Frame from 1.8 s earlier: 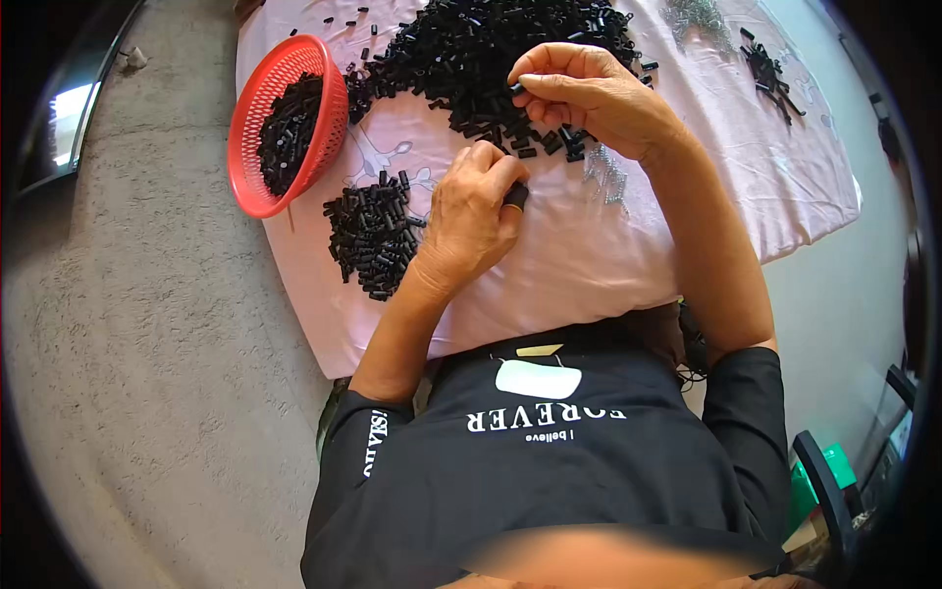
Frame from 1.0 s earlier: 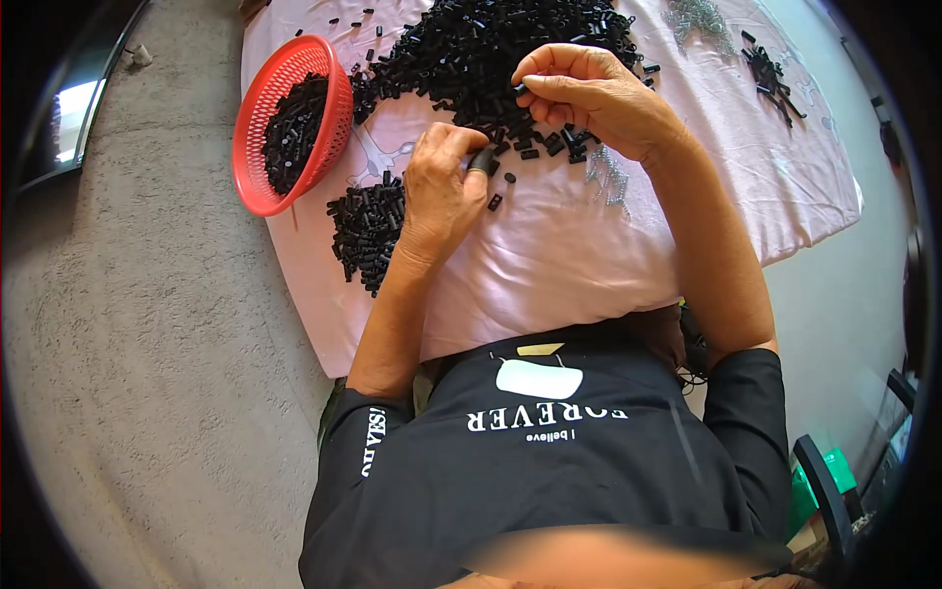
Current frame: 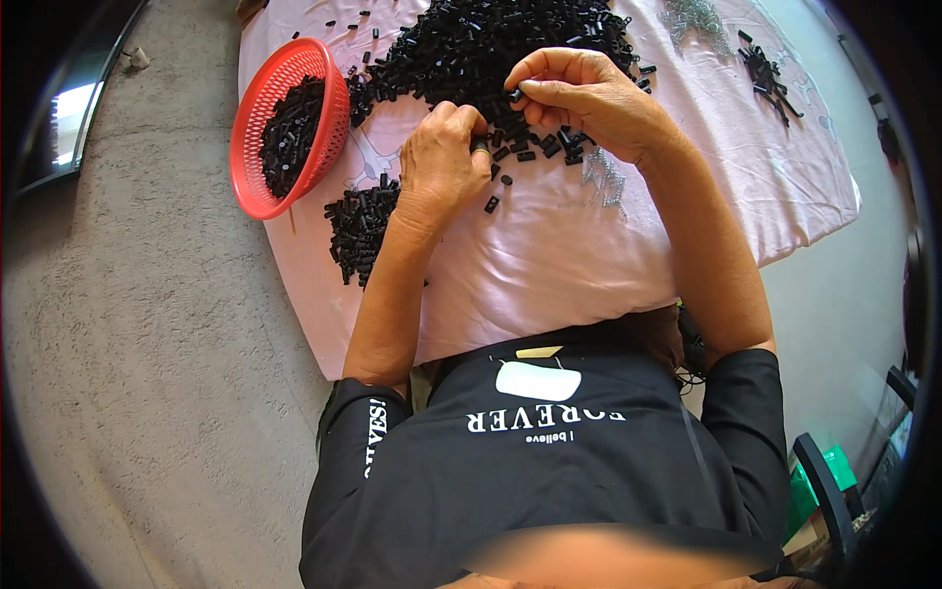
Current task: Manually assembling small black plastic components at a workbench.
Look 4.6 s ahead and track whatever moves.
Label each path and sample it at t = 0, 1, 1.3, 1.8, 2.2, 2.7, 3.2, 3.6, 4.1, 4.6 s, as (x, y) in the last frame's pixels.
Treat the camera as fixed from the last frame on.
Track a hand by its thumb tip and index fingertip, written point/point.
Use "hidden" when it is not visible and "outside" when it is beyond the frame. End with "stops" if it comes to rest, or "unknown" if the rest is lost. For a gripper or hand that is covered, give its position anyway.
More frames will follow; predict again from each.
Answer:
small black plastic piece: (513, 99) (509, 111) (507, 113) (505, 116) (506, 109) (505, 116) (505, 117) (502, 119) (501, 119) (496, 124)

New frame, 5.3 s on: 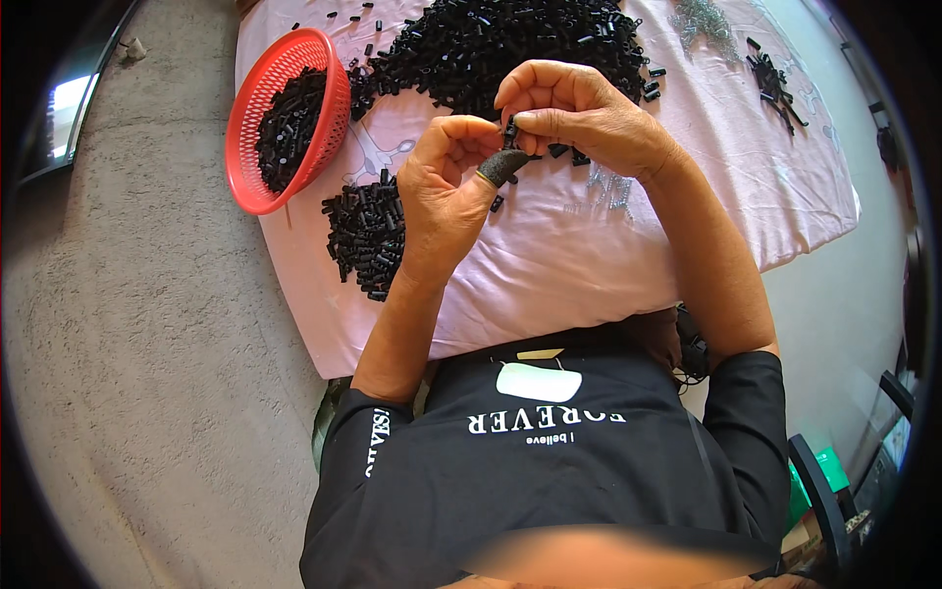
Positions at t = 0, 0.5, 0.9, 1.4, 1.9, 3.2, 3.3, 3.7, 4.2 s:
small black plastic piece: (511, 130) (512, 133) (518, 145) (452, 149) hidden hidden hidden hidden hidden
small black plastic piece: (509, 143) (513, 148) (522, 156) (457, 155) hidden hidden hidden hidden hidden
small black plastic piece: hidden hidden hidden hidden hidden (503, 122) (507, 118) (512, 123) (523, 88)
left hand: (519, 157)/(498, 126) (522, 165)/(516, 119) (510, 164)/(520, 129) (455, 168)/(452, 141) (419, 196)/(428, 171) (490, 142)/(498, 124) (494, 139)/(502, 120) (492, 153)/(501, 130) (544, 215)/(561, 200)
right hand: (518, 116)/(501, 110) (516, 133)/(496, 112) (521, 142)/(500, 116) (515, 120)/(503, 113) (530, 77)/(521, 77) (510, 134)/(500, 128) (515, 125)/(501, 121) (521, 120)/(500, 123) (526, 97)/(509, 80)

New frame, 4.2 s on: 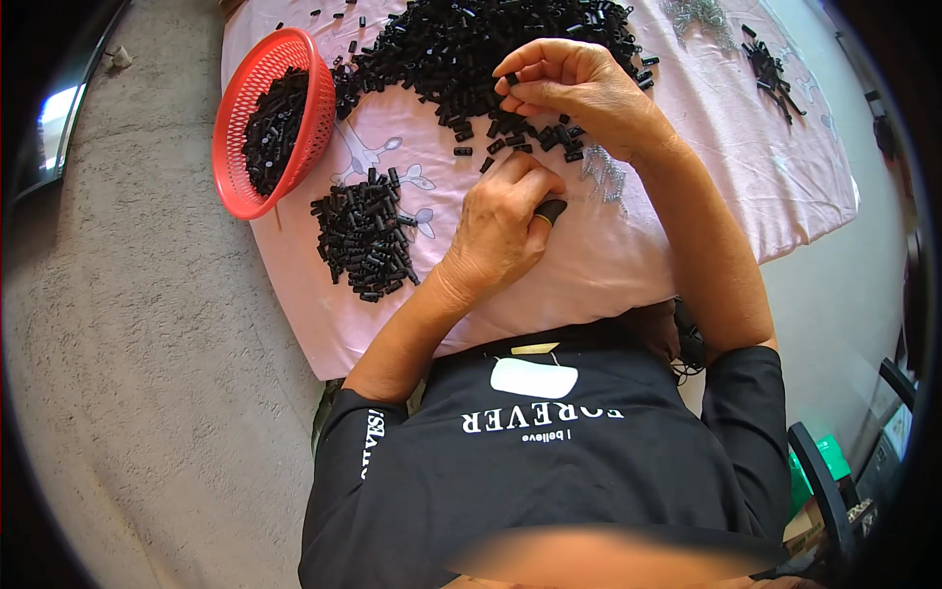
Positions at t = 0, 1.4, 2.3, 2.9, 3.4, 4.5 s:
small black plastic piece: (511, 80) (493, 113) (502, 82) (513, 59) (521, 48) hidden
left hand: (535, 209)/(553, 194) (469, 133)/(475, 116) (476, 174)/(482, 157) (487, 137)/(500, 119) (503, 127)/(522, 108) (469, 128)/(481, 111)
right hand: (514, 89)/(496, 72) (503, 121)/(492, 110) (512, 85)/(500, 75) (529, 59)/(517, 49) (537, 49)/(526, 36) unknown

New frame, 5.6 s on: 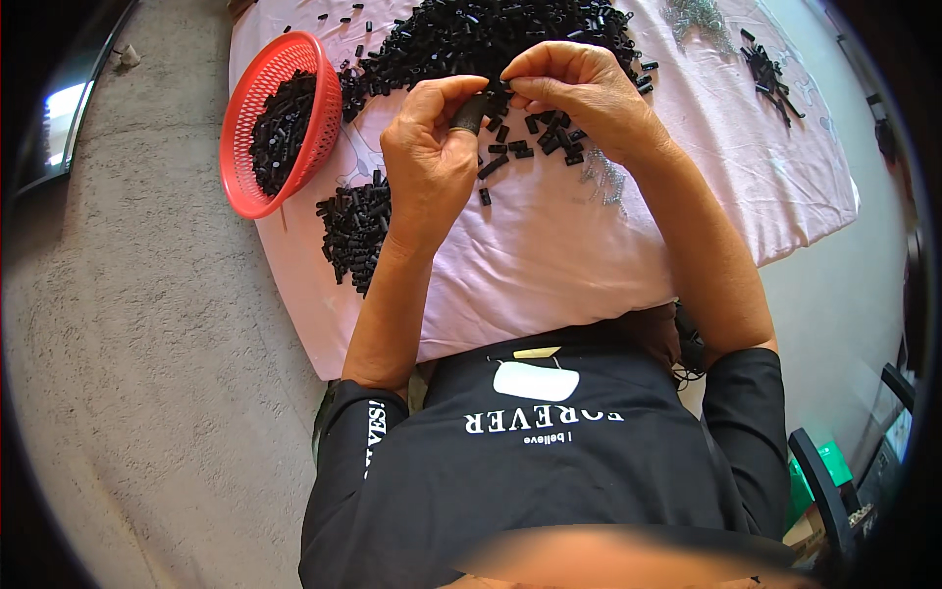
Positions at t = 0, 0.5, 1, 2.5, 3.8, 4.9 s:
small black plastic piece: (505, 82) (503, 96) (504, 101) (506, 113) (504, 102) (503, 113)
small black plastic piece: (490, 87) (497, 102) (497, 110) (499, 122) (504, 115) (506, 126)
left hand: (472, 111)/(479, 88) (480, 120)/(486, 101) (481, 130)/(488, 110) (477, 159)/(488, 130) (499, 138)/(484, 102) (492, 150)/(500, 101)
right hand: (514, 85)/(503, 75) (512, 94)/(498, 87) (515, 92)/(500, 88) (514, 105)/(504, 102) (514, 92)/(492, 82) (510, 103)/(493, 88)

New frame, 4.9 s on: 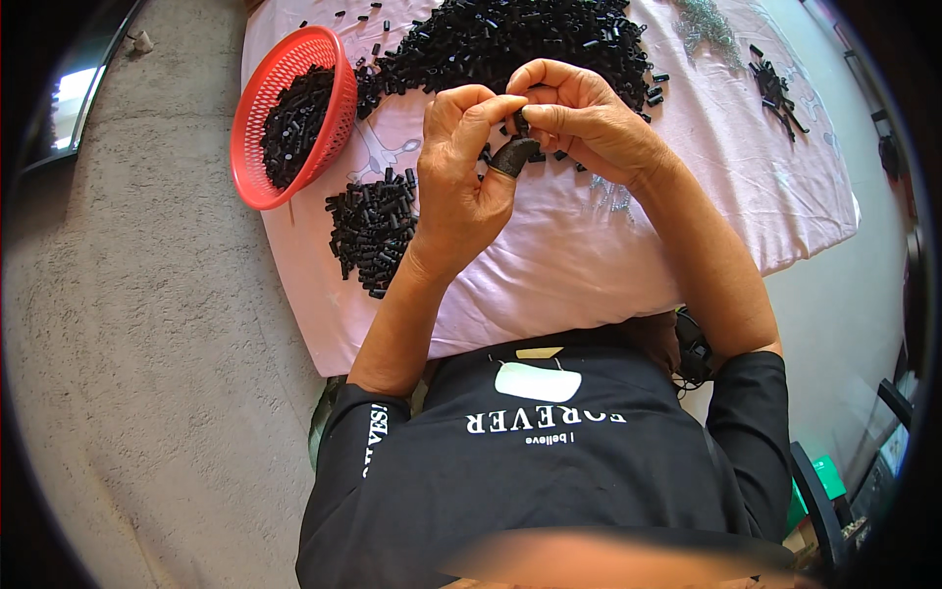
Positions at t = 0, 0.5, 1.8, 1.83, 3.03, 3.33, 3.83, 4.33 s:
small black plastic piece: hidden hidden hidden hidden hidden hidden (514, 125) (533, 90)
left hand: (506, 152)/(518, 105) (514, 151)/(524, 106) (381, 210)/(384, 178) (382, 208)/(384, 177) (460, 170)/(471, 153) (465, 172)/(477, 157) (495, 143)/(506, 125) (551, 208)/(573, 195)
right hand: (528, 108)/(511, 92) (532, 114)/(516, 96) (537, 83)/(511, 76) (540, 78)/(515, 72) (576, 45)/(542, 46) (573, 44)/(542, 46) (523, 120)/(524, 119) (539, 89)/(531, 86)

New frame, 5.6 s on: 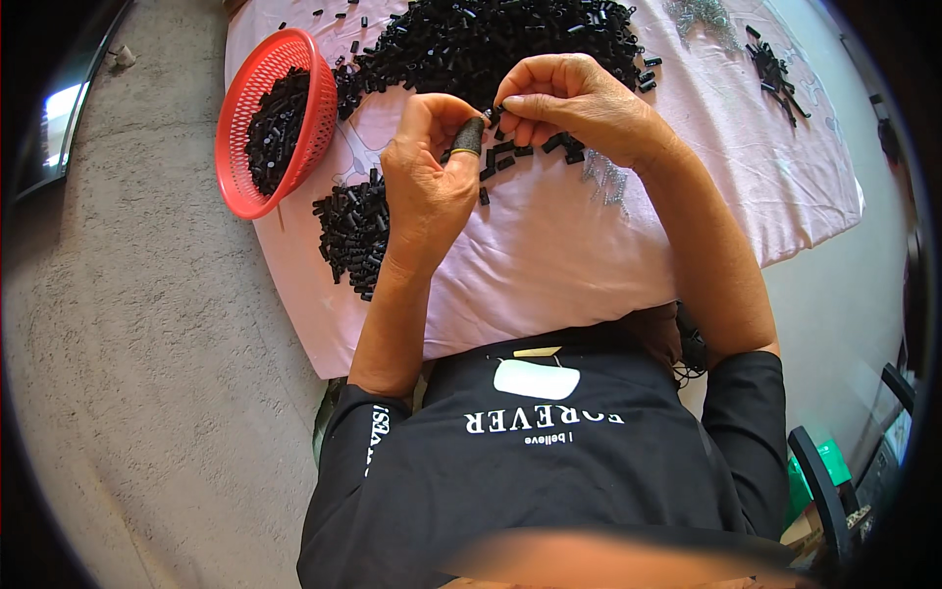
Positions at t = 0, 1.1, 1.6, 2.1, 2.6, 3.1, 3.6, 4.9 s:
small black plastic piece: (497, 109) (487, 126) (489, 119) (488, 120) (487, 124) (490, 110) stops
left hand: (464, 142)/(471, 115) (467, 143)/(473, 125) (463, 142)/(466, 125) (468, 151)/(466, 131) (481, 148)/(471, 131) (469, 140)/(471, 120) (451, 140)/(449, 114) (474, 143)/(471, 129)
right hand: (505, 101)/(500, 111) (505, 131)/(494, 117) (495, 120)/(490, 122) (495, 114)/(486, 121) (497, 116)/(483, 124) (499, 102)/(486, 111) (500, 101)/(489, 112) (493, 109)/(479, 114)

